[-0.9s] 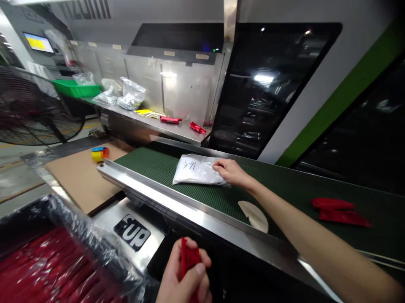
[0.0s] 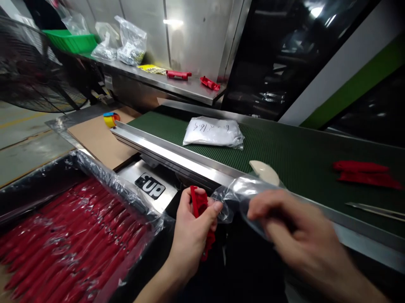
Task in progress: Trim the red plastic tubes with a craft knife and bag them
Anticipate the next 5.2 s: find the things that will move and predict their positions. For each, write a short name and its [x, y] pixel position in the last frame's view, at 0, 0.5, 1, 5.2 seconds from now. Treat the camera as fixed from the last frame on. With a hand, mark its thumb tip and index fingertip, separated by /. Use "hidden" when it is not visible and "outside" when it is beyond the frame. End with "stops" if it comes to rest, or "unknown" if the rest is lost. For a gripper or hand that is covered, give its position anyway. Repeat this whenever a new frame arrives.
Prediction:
red plastic tube: [202, 221] [184, 242] [231, 226] hidden
red plastic tube: [368, 179] [368, 179] [368, 179] [362, 172]
small clear plastic bag: [239, 197] [216, 246] [210, 250] hidden
left hand: [221, 201]/[205, 196] [206, 249]/[197, 237] [202, 247]/[198, 230] unknown
right hand: [262, 213]/[259, 222] [227, 247]/[225, 249] [261, 268]/[258, 259] [387, 172]/[396, 167]

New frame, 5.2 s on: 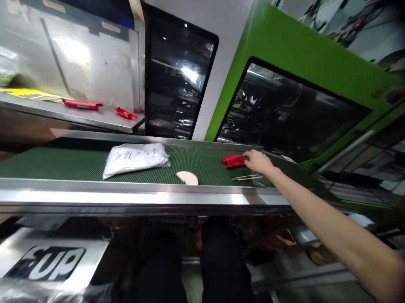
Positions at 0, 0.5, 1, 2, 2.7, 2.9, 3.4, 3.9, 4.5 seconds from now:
red plastic tube: [236, 163] [236, 160] [232, 184] [218, 281] [220, 289] [217, 287] [209, 276] [211, 288] outside
craft knife with cream handle: [247, 178] [247, 178] [246, 178] [232, 236] [232, 240] [234, 258] [244, 300] [244, 280] [243, 257]
right hand: [240, 160]/[242, 157] [242, 171]/[238, 171] [249, 175]/[249, 177] [247, 244]/[229, 230] [250, 251]/[234, 234] [256, 264]/[235, 250] [261, 302]/[235, 300] unknown

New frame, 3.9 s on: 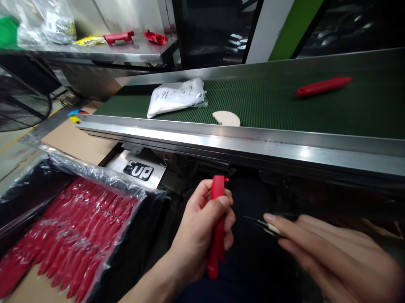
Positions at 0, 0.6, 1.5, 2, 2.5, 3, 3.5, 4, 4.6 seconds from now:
red plastic tube: [216, 227] [225, 253] [224, 254] [224, 254] [226, 258] [223, 261] [233, 258] [220, 262] [218, 274]
craft knife with cream handle: [266, 239] [275, 219] [275, 219] [268, 223] [272, 227] [272, 215] [281, 223] [273, 229] [256, 225]
left hand: [229, 194]/[225, 197] [252, 224]/[233, 221] [243, 226]/[245, 236] [233, 221]/[244, 234] [234, 226]/[247, 238] [241, 243]/[245, 248] [257, 238]/[243, 236] [222, 219]/[241, 230] [220, 224]/[248, 248]

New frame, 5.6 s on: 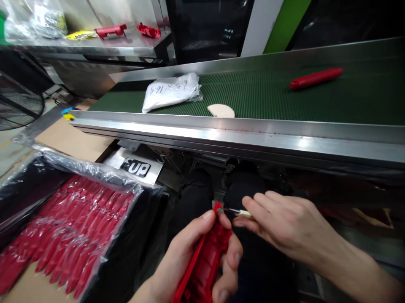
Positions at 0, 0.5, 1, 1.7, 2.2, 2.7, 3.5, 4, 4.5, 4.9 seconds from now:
red plastic tube: [204, 257] [187, 233] [182, 210] [190, 208] [188, 193] [191, 204] [212, 192] [227, 174] [230, 180] [236, 196]
craft knife with cream handle: [247, 214] [296, 84] [281, 115] stops
small clear plastic bag: hidden hidden hidden [205, 191] [205, 185] [206, 185] [208, 198] [209, 204] [205, 207] [210, 212]
left hand: [210, 212]/[232, 226] [188, 190]/[209, 196] [182, 178]/[192, 180] [207, 194]/[194, 183] [203, 190]/[189, 182] [208, 190]/[193, 181] [208, 199]/[208, 184] [195, 197]/[195, 194] [205, 200]/[201, 199] [205, 191]/[207, 190]
right hand: [239, 223]/[248, 214] [284, 86]/[308, 93] [250, 177]/[235, 171] [207, 193]/[210, 184] [215, 190]/[211, 184] [215, 189]/[211, 189] [211, 193]/[205, 179] [257, 176]/[253, 171] [258, 180]/[255, 181] [263, 218]/[261, 205]

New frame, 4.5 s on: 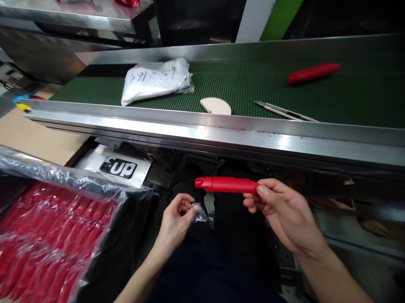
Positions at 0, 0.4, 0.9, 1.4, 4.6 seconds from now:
red plastic tube: [228, 185] [234, 203] [214, 214] [196, 207] hidden
red plastic tube: [314, 73] [314, 73] [314, 73] [314, 73] [250, 12]
small clear plastic bag: [200, 212] [205, 218] [202, 203] [194, 206] hidden
left hand: [199, 205]/[194, 203] [199, 195]/[201, 193] [197, 197]/[198, 201] [183, 208]/[186, 207] [185, 138]/[171, 56]
right hand: [259, 186]/[255, 186] [265, 227]/[263, 215] [242, 245]/[227, 237] [212, 222]/[206, 216] [315, 58]/[312, 50]

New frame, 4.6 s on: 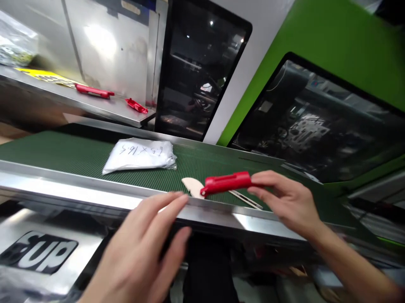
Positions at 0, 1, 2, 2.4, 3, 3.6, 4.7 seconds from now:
red plastic tube: [228, 183] outside outside outside outside outside outside
craft knife with cream handle: [244, 199] [226, 259] [211, 281] outside [223, 283] [224, 283] [223, 295]
left hand: [194, 244]/[194, 197] [183, 280]/[190, 286] outside [176, 282]/[178, 294] outside outside outside
right hand: [253, 190]/[251, 185] [243, 270]/[223, 251] [229, 302]/[207, 286] outside [232, 296]/[211, 280] [232, 297]/[213, 282] outside/[213, 294]

